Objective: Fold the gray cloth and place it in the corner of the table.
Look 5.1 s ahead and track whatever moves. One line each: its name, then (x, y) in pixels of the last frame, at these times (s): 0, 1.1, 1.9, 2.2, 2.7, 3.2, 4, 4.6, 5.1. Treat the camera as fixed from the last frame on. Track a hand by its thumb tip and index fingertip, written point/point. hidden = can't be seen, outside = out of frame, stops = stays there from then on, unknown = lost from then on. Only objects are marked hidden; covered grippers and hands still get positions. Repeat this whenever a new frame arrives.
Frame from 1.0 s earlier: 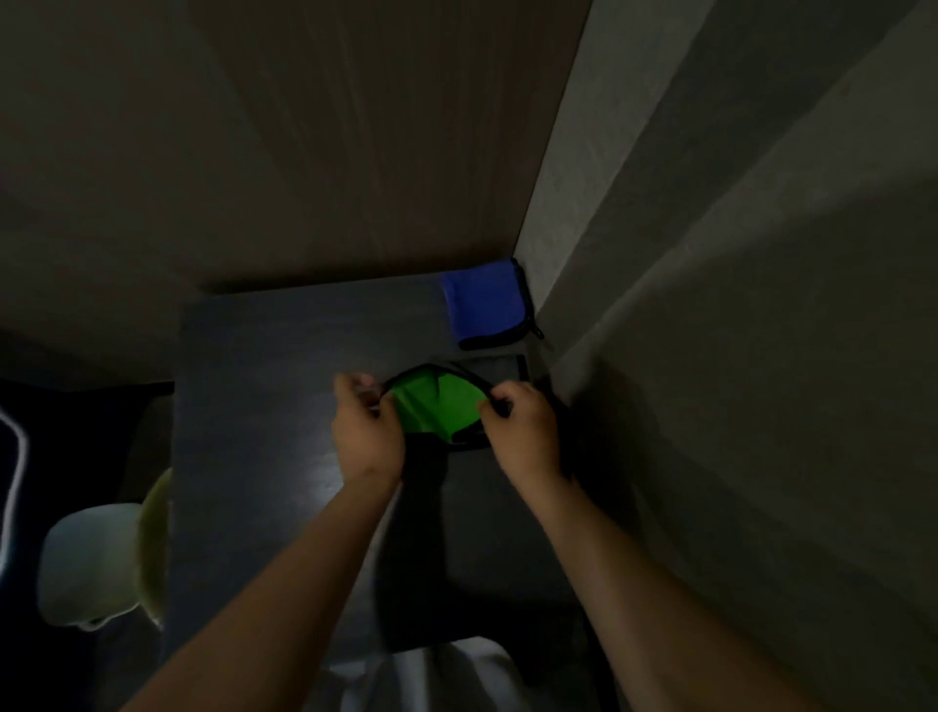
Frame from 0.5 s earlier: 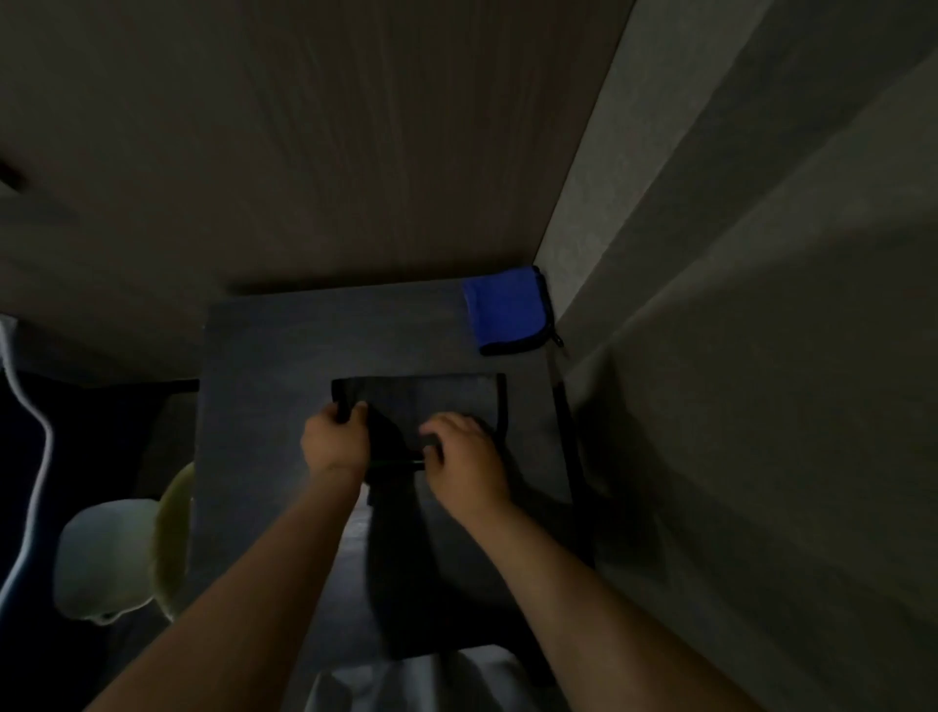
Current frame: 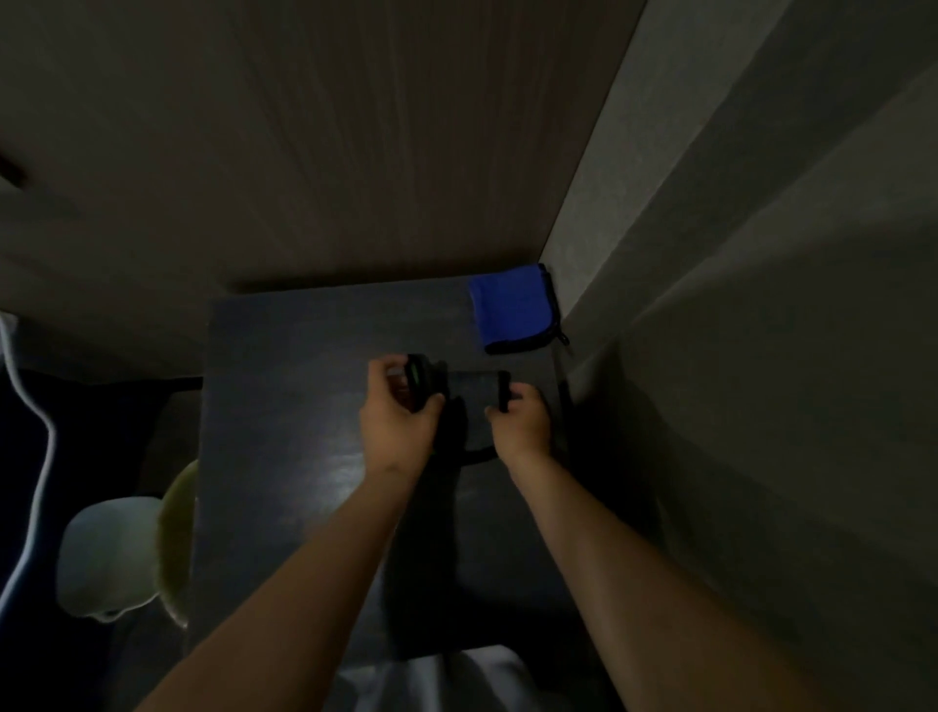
gray cloth with green underside: (457, 411) (417, 411) (443, 411) (477, 409) (454, 418) (460, 386) (499, 286) (508, 300) (505, 296)
left hand: (436, 396)/(412, 362) (347, 382)/(342, 372) (413, 425)/(404, 363) (467, 438)/(451, 366) (412, 414)/(399, 398) (445, 373)/(452, 366) (465, 286)/(484, 280) (483, 310)/(481, 286) (459, 285)/(445, 284)
right hand: (487, 410)/(502, 389) (397, 434)/(397, 403) (431, 435)/(417, 387) (503, 387)/(493, 387) (490, 402)/(511, 397) (480, 380)/(502, 369) (535, 276)/(545, 264) (548, 302)/(548, 279) (515, 308)/(546, 249)

